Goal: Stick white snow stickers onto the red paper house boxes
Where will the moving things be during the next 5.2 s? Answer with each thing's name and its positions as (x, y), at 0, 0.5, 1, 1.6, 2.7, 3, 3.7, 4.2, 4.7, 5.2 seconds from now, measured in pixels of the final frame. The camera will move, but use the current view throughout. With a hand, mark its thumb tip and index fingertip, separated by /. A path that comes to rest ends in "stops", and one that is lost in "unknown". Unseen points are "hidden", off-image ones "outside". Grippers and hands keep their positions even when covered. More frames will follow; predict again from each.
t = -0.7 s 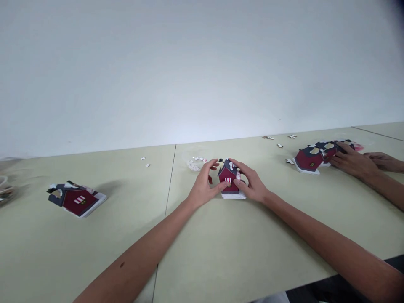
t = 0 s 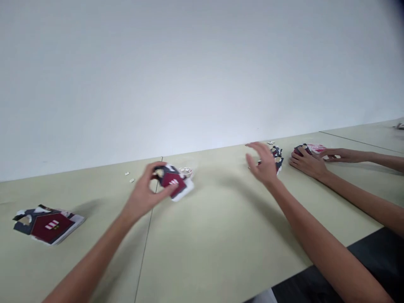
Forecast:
red model house: (174, 182) (98, 187) (76, 190) stops
red model house: (265, 167) (261, 167) (244, 169) (237, 171) (204, 179) (206, 181) stops
small white striped sticker: (174, 183) hidden hidden (83, 188) stops
small white striped sticker: hidden hidden hidden hidden (193, 181) (196, 181) (197, 183) (198, 184) stops
left hand: (175, 184)/(165, 165) (110, 177)/(94, 171) (111, 162)/(100, 159) (190, 173)/(192, 171) (197, 181)/(196, 187) (200, 181)/(199, 186) (200, 181)/(198, 184) (201, 183)/(199, 186) (202, 184)/(200, 188) (203, 185)/(199, 189)
right hand: (248, 158)/(247, 146) (266, 150)/(265, 155) (258, 152)/(253, 151) (239, 164)/(236, 156) (200, 186)/(207, 162) (202, 187)/(209, 163) (202, 187)/(210, 164) (201, 188)/(209, 164) stops

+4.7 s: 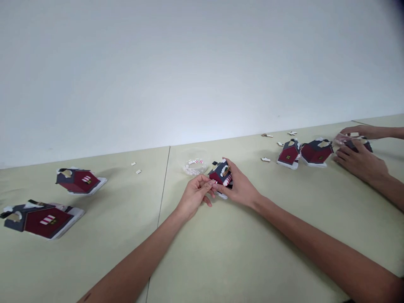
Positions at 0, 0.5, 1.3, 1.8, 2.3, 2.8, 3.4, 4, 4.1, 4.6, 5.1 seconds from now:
red model house: (221, 178) (221, 178) (221, 177) (223, 179) (221, 196) (203, 222) (106, 188) (78, 188) stops
red model house: (288, 154) (288, 154) (288, 154) (288, 154) (288, 154) (288, 154) (289, 152) (281, 154) (280, 154) (237, 168) (224, 175)
small white striped sticker: (213, 182) (214, 184) (214, 183) (218, 185) (223, 202) hidden hidden (77, 186) stops
left hand: (216, 181)/(212, 185) (218, 183)/(212, 187) (217, 182)/(212, 188) (220, 183)/(214, 191) (224, 201)/(213, 170) (211, 233)/(215, 199) (111, 182)/(100, 170) (92, 170)/(71, 170) (102, 161)/(85, 157) (198, 165)/(200, 161) (200, 163)/(199, 160)
right hand: (215, 186)/(223, 158) (215, 188)/(224, 157) (216, 187)/(224, 157) (219, 189)/(221, 159) (223, 211)/(214, 170) (205, 224)/(198, 180) (290, 147)/(301, 138) (279, 151)/(291, 141) (278, 151)/(290, 141) (239, 165)/(242, 151) (225, 181)/(226, 158)

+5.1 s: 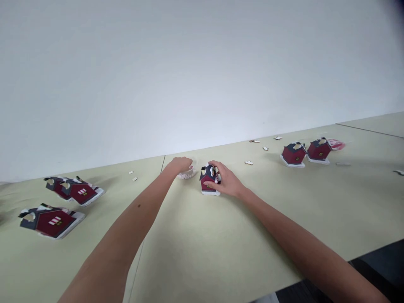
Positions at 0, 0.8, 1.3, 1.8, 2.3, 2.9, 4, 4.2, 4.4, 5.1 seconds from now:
red model house: (210, 179) (209, 178) (204, 180) (204, 181) (202, 182) (203, 182) (197, 199) (196, 205) (196, 202) (55, 228)
small white striped sticker: hidden (199, 186) (194, 185) (195, 185) (195, 185) (197, 186) (200, 205) (197, 209) (158, 213) (62, 224)
left hand: (190, 169)/(190, 167) (202, 187)/(200, 185) (199, 186)/(198, 185) (198, 185)/(197, 187) (198, 184)/(195, 188) (198, 183)/(195, 187) (203, 209)/(202, 175) (202, 212)/(207, 182) (202, 208)/(207, 185) (67, 217)/(51, 210)
right hand: (206, 184)/(208, 164) (205, 187)/(206, 162) (204, 191)/(205, 164) (201, 193)/(204, 164) (197, 193)/(201, 164) (201, 188)/(202, 165) (202, 209)/(200, 173) (201, 210)/(198, 174) (201, 206)/(196, 173) (288, 152)/(310, 142)

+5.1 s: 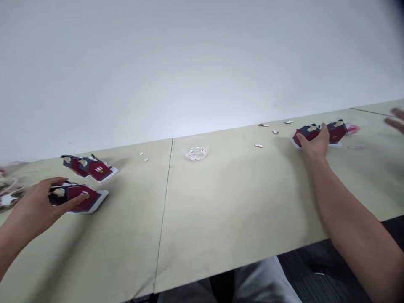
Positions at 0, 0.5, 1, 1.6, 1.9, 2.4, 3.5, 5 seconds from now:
red model house: (79, 198) (59, 194) (59, 194) (59, 194) (59, 194) (59, 194) (59, 194) hidden
red model house: (307, 136) (282, 130) (229, 156) (222, 157) (223, 158) (218, 160) (219, 164) (216, 173)
small white striped sticker: (84, 194) (69, 195) (54, 195) (54, 195) (54, 195) (54, 195) (54, 195) hidden
small white striped sticker: hidden hidden hidden (193, 142) (195, 140) (212, 170) (210, 166) (219, 181)
left hand: (88, 188)/(72, 182) (88, 165)/(73, 158) (199, 156)/(199, 153) (196, 144)/(194, 144) (197, 141)/(196, 141) (209, 169)/(211, 167) (207, 166)/(209, 165) (216, 180)/(211, 152)
right hand: (299, 134)/(323, 123) (279, 128)/(293, 118) (227, 157)/(234, 142) (224, 162)/(224, 142) (221, 162)/(223, 144) (217, 165)/(218, 143) (212, 171)/(216, 144) (216, 178)/(215, 147)

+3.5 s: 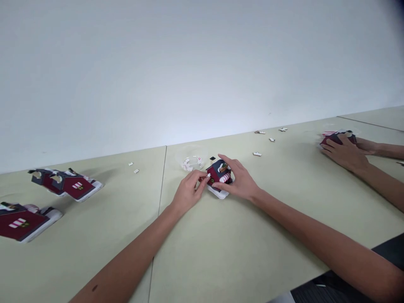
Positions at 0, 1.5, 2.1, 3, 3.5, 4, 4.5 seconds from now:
red model house: (220, 177) (218, 188) (204, 200) outside (20, 229) stops
red model house: (340, 141) (340, 141) (340, 141) (287, 147) (230, 160) stops
small white striped sticker: (208, 176) (218, 193) hidden hidden outside outside hidden
left hand: (208, 180)/(209, 179) (218, 197)/(212, 166) (210, 205)/(206, 181) (18, 214)/outside (186, 154)/(187, 156) (199, 162)/(200, 160) (209, 148)/(208, 143)
right hand: (213, 186)/(217, 155) (219, 196)/(216, 159) (220, 195)/(213, 169) (286, 146)/(297, 137) (229, 159)/(236, 147) (222, 166)/(231, 150) (249, 151)/(247, 146)

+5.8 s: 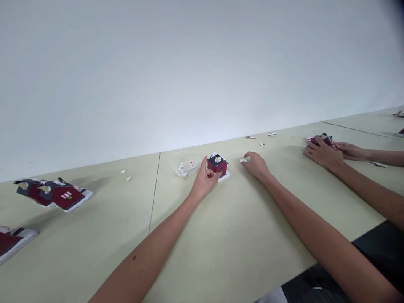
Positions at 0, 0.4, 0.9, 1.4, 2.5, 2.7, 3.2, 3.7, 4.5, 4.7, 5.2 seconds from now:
small white striped sticker: hidden hidden hidden hidden (212, 171) (213, 168) (214, 168) (216, 167) (219, 169) (220, 169) (221, 166)
white snow piece: (244, 160) (229, 158) (228, 159) (227, 160) hidden hidden hidden hidden hidden hidden hidden
left hand: (221, 173)/(206, 157) (222, 175)/(215, 160) (218, 174)/(217, 161) (218, 173)/(217, 160) (216, 171)/(216, 172) (215, 170)/(216, 170) (215, 169)/(215, 169) (216, 170)/(218, 170) (218, 173)/(222, 170) (219, 174)/(222, 169) (217, 174)/(223, 166)
right hand: (243, 161)/(243, 159) (228, 155)/(231, 159) (229, 156)/(231, 160) (231, 155)/(229, 160) (220, 174)/(223, 151) (221, 173)/(226, 149) (218, 172)/(230, 147) (216, 172)/(226, 148) (218, 172)/(227, 149) (219, 171)/(228, 148) (220, 168)/(229, 149)

